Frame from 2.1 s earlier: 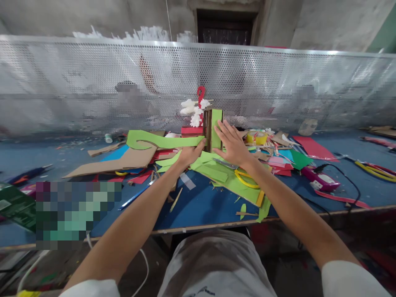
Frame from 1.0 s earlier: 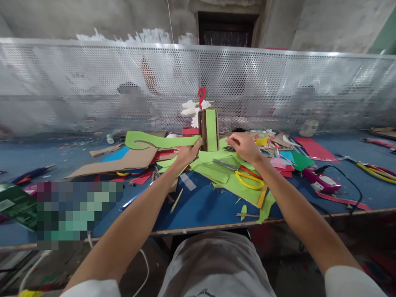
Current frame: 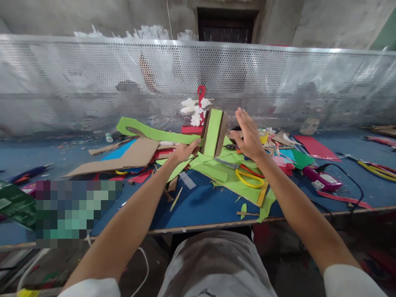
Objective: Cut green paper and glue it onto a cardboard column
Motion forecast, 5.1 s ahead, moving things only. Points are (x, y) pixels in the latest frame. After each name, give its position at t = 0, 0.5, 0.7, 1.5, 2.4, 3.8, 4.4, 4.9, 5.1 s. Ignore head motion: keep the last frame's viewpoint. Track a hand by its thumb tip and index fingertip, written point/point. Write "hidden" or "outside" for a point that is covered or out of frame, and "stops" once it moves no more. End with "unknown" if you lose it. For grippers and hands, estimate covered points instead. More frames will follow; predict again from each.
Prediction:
cardboard column with green hooked handle: (215, 134) (214, 135) (219, 130) (233, 122) (231, 127) (217, 139) (216, 140) (213, 139) (209, 137)
right hand: (231, 132)/(231, 114) (222, 138)/(227, 138) (226, 134)/(232, 137) (238, 126)/(245, 130) (236, 129)/(243, 133) (223, 138)/(230, 139) (220, 139)/(226, 140) (221, 139)/(225, 139) (233, 138)/(236, 139)

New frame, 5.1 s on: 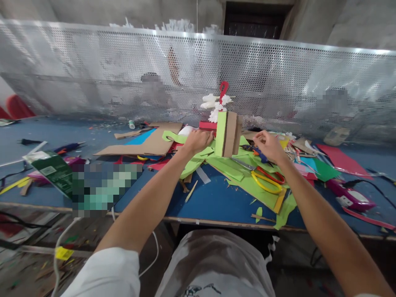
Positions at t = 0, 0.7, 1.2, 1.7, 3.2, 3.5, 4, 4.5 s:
blue hot glue gun: (260, 154) (260, 149) (272, 125) (269, 127) (270, 127) (270, 127) (264, 130) (257, 133)
right hand: (253, 139)/(255, 140) (256, 153)/(266, 159) (263, 135)/(269, 133) (262, 130)/(257, 136) (262, 129)/(260, 138) (262, 129)/(262, 140) (256, 132)/(262, 145) (249, 138)/(257, 148)

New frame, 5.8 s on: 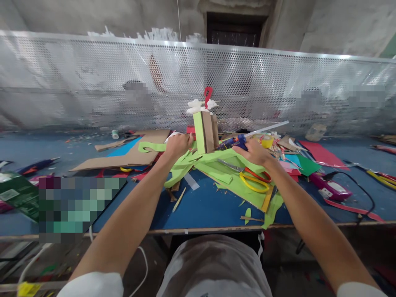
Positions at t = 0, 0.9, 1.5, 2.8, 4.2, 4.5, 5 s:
cardboard column with green hooked handle: (205, 133) (207, 133) (211, 136) (215, 142) (214, 139) (213, 137) (211, 136)
blue hot glue gun: (237, 142) (234, 146) (238, 140) (247, 132) (241, 134) (244, 131) (239, 134)
left hand: (191, 135)/(187, 143) (193, 135)/(188, 143) (196, 137)/(190, 145) (201, 139)/(194, 147) (199, 138)/(192, 145) (198, 137)/(192, 145) (196, 137)/(191, 145)
right hand: (231, 147)/(241, 153) (229, 151)/(237, 154) (231, 145)/(240, 151) (239, 133)/(241, 142) (235, 137)/(239, 145) (236, 135)/(242, 145) (233, 138)/(240, 148)

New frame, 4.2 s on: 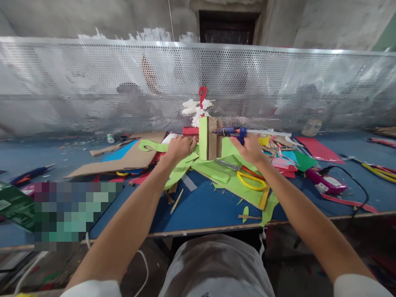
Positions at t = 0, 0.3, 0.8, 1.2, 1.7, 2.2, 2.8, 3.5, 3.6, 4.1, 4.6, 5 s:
cardboard column with green hooked handle: (210, 139) (209, 137) (207, 136) (207, 136) (206, 134) (204, 133) (203, 132) (202, 131) stops
blue hot glue gun: (236, 133) (239, 130) (234, 133) (236, 132) (235, 132) (233, 134) (231, 137) (232, 136) (231, 139) (232, 136) (229, 141) (228, 141)
left hand: (195, 139)/(189, 146) (194, 138)/(188, 145) (192, 137)/(187, 146) (192, 137)/(187, 145) (191, 137)/(187, 145) (190, 136)/(186, 144) (189, 135)/(185, 145) (188, 135)/(184, 145) stops
right hand: (230, 136)/(235, 144) (231, 134)/(237, 144) (228, 138)/(236, 147) (230, 135)/(233, 143) (228, 138)/(234, 146) (227, 139)/(233, 148) (225, 141)/(233, 149) (226, 141)/(234, 148) (225, 143)/(233, 149) (226, 143)/(234, 149) (224, 144)/(231, 151) (223, 145)/(231, 151)

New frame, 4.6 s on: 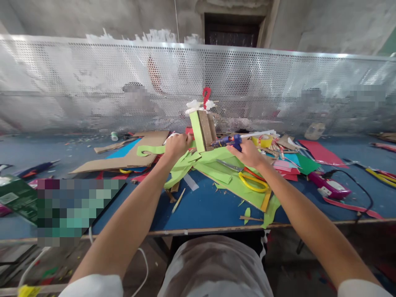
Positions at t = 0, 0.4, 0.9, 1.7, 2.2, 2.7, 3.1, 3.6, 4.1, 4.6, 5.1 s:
cardboard column with green hooked handle: (203, 131) (202, 131) (202, 130) (214, 142) (211, 140) (203, 130) stops
blue hot glue gun: (232, 142) (231, 142) (237, 140) (245, 131) (260, 121) (243, 143) (238, 152) stops
light green paper strip: hidden hidden hidden hidden hidden hidden hidden hidden hidden (208, 171) (213, 161)
light green paper strip: (216, 174) (216, 174) (216, 174) (216, 174) (216, 174) (216, 174) (216, 174) (213, 173) (215, 174) (209, 186) (209, 186)
left hand: (189, 135)/(186, 143) (188, 135)/(185, 143) (188, 135)/(185, 143) (198, 139)/(192, 146) (197, 140)/(191, 148) (189, 134)/(186, 144) stops
right hand: (226, 145)/(234, 152) (226, 146)/(233, 152) (230, 145)/(240, 151) (237, 134)/(241, 144) (245, 133)/(251, 132) (241, 150)/(245, 151) (239, 157)/(246, 158) (209, 178)/(210, 171) (213, 170)/(216, 173) (211, 173)/(220, 169) (213, 161)/(217, 162)

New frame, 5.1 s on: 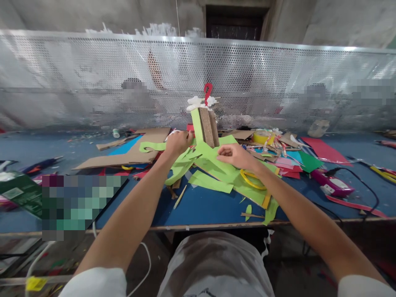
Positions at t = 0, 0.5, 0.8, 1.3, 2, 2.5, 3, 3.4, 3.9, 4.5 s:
cardboard column with green hooked handle: (205, 129) (208, 132) (213, 137) (216, 139) (217, 140) (217, 141) (215, 141) (215, 140) (212, 132) (211, 131)
light green paper strip: (214, 158) (221, 144) (229, 135) (226, 138) (225, 141) (221, 142) (220, 141) (219, 140) (214, 132) (212, 131)
left hand: (191, 132)/(187, 141) (194, 134)/(190, 143) (199, 137)/(192, 143) (201, 137)/(195, 143) (202, 137)/(196, 143) (203, 138)/(196, 145) (203, 139)/(196, 146) (202, 137)/(196, 146) (199, 133)/(194, 144) (197, 133)/(194, 145)
right hand: (215, 158)/(219, 159) (222, 147)/(225, 137) (228, 138)/(229, 128) (227, 140)/(226, 130) (224, 141)/(224, 131) (219, 149)/(220, 122) unknown

